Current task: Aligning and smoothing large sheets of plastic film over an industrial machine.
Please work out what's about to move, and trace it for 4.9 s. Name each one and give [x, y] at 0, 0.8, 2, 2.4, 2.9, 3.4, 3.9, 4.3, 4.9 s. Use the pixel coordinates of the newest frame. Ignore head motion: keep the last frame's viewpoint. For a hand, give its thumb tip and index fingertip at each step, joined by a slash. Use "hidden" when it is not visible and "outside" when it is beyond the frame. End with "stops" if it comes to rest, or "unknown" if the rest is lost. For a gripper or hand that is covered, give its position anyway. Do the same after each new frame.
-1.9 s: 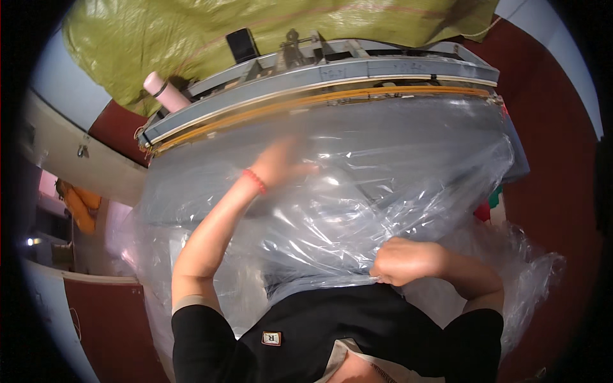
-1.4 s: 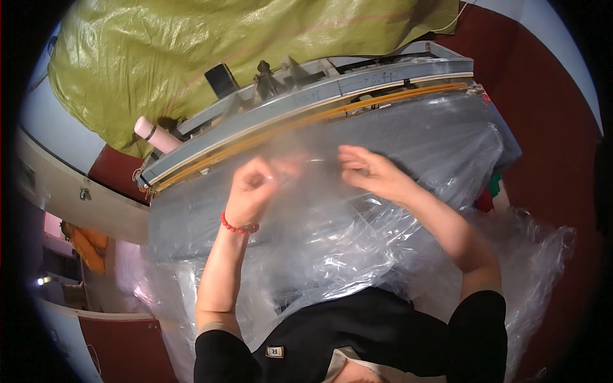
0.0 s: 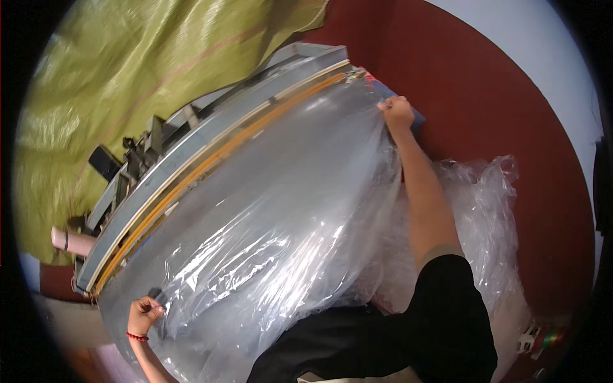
large clear plastic film: [283, 239] [231, 286] [226, 242] [213, 271] [220, 291] [221, 274] [225, 266] [221, 248] [221, 257]
left hand: [162, 309]/[159, 309] [140, 281]/[136, 281] [104, 277]/[106, 278] [100, 314]/[99, 315] [166, 322]/[144, 312] [147, 291]/[134, 282] [120, 271]/[120, 274] [105, 273]/[108, 275] [103, 281]/[104, 280]
right hand: [383, 105]/[391, 103] [437, 87]/[434, 87] [350, 74]/[354, 74] [211, 153]/[210, 138] [350, 122]/[357, 123] [385, 117]/[392, 121] [377, 103]/[381, 105] [325, 84]/[329, 86] [337, 81]/[343, 76]

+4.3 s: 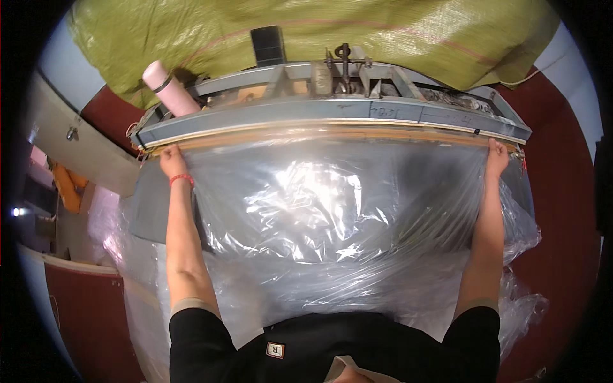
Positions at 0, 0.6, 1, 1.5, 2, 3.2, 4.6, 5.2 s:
large clear plastic film: [335, 211] [345, 223] [363, 252] [353, 259] [311, 294] [295, 275] [356, 230] [405, 238]
left hand: [174, 144]/[175, 149] [168, 152]/[169, 152] [172, 249]/[165, 243] [185, 238]/[189, 232] [286, 239]/[261, 183] [265, 314]/[277, 311] [160, 166]/[153, 160] [459, 308]/[471, 284]
right hand: [493, 139]/[493, 143] [510, 151]/[515, 150] [527, 240]/[528, 248] [513, 177]/[510, 158] [409, 175]/[407, 176] [447, 135]/[442, 131] [525, 186]/[526, 190] [521, 183]/[518, 187]

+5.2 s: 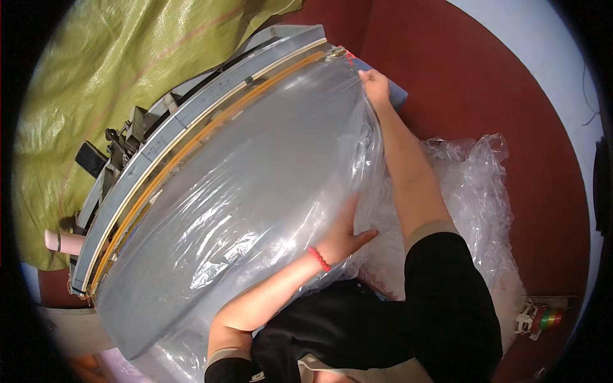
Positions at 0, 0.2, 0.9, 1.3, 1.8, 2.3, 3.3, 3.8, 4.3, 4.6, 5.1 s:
large clear plastic film: [273, 211] [275, 212] [288, 238] [256, 252] [215, 288] [230, 239] [216, 262] [219, 227] [217, 229] [201, 243] [182, 307]
left hand: [368, 231]/[361, 201] [354, 280]/[360, 270] [228, 367]/[247, 349] [245, 332]/[226, 305] [131, 380]/[124, 369] [132, 306]/[113, 285] [126, 266]/[124, 267] [100, 275]/[104, 278] [100, 275]/[103, 279] [101, 278]/[101, 278] [118, 350]/[114, 348]
right hand: [360, 73]/[363, 79] [361, 72]/[364, 78] [365, 71]/[366, 77] [368, 69]/[371, 74] [374, 67]/[376, 72] [384, 69]/[387, 73] [412, 66]/[408, 70] [322, 56]/[324, 61] [330, 54]/[333, 54] [302, 46]/[305, 47] [134, 291]/[134, 284]

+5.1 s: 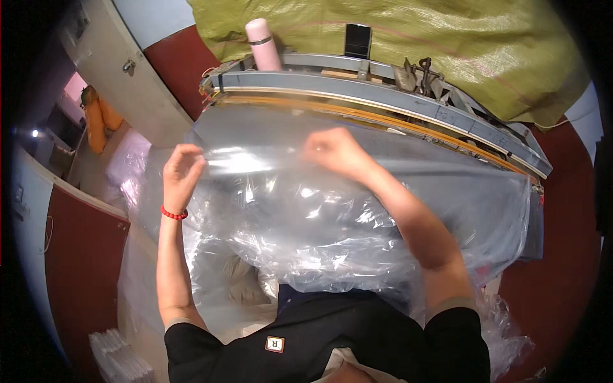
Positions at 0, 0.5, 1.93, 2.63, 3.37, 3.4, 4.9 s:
large clear plastic film: [335, 215] [367, 249] [420, 238] [393, 260] [368, 227] [368, 227] [399, 196]
left hand: [203, 161]/[200, 154] [252, 260]/[256, 260] [477, 267]/[482, 259] [215, 204]/[216, 193] [288, 181]/[286, 158] [287, 178]/[284, 155] [244, 98]/[244, 104]
right hand: [308, 156]/[313, 151] [536, 229]/[537, 234] [540, 230]/[541, 236] [540, 229]/[542, 235] [543, 231]/[543, 236] [543, 231]/[543, 237] [529, 175]/[529, 179]

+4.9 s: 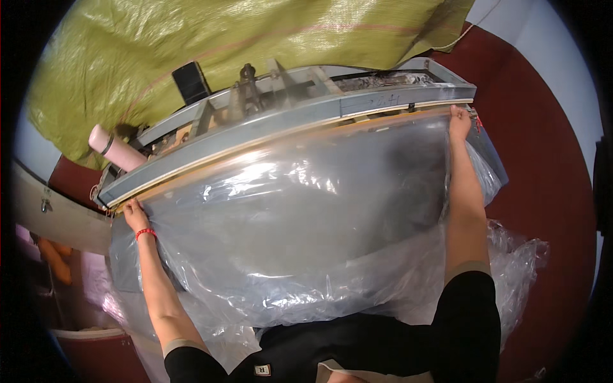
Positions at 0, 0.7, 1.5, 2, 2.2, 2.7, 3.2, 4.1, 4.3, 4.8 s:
large clear plastic film: [306, 220] [302, 225] [234, 290] [292, 280] [299, 265] [295, 227] [299, 226] [240, 308] [242, 314] [306, 293]
left hand: [132, 197]/[135, 203] [130, 204]/[132, 204] [121, 283]/[115, 278] [115, 253]/[118, 250] [121, 234]/[123, 234] [134, 201]/[135, 203] [127, 202]/[132, 204] [148, 298]/[143, 295] [157, 312]/[150, 305] [239, 332]/[241, 328]
right hand: [452, 106]/[453, 110] [454, 108]/[450, 112] [238, 213]/[220, 180] [423, 177]/[425, 165] [459, 151]/[462, 149] [435, 109]/[437, 112] [440, 112]/[440, 117] [225, 251]/[208, 218] [195, 262]/[195, 252] [504, 156]/[502, 153]

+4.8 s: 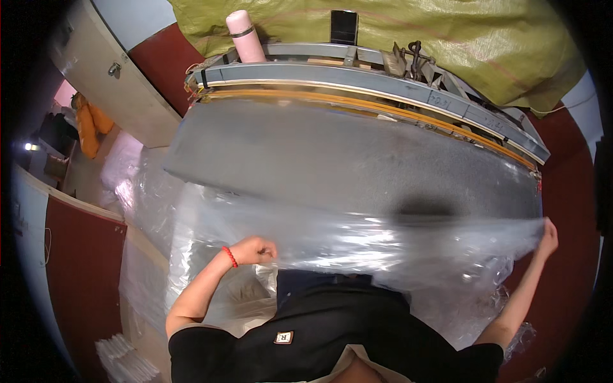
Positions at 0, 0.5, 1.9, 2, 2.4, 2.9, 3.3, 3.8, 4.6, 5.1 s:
large clear plastic film: [359, 249] [337, 249] [398, 221] [422, 223] [414, 217] [365, 205] [363, 208] [363, 211] [388, 195] [396, 184]
left hand: [271, 260]/[274, 257] [182, 229]/[183, 229] [484, 267]/[490, 252] [477, 280]/[481, 273] [204, 148]/[223, 116] [213, 151]/[212, 155] [241, 159]/[244, 141] [273, 150]/[268, 137] [223, 106]/[224, 111] [219, 95]/[219, 101]
right hand: [547, 221]/[547, 219] [552, 227]/[552, 225] [534, 210]/[536, 213] [534, 209]/[535, 214] [536, 209]/[537, 213] [536, 207]/[538, 211] [537, 212]/[539, 216] [539, 213]/[540, 216] [549, 187]/[546, 189] [527, 163]/[528, 168]

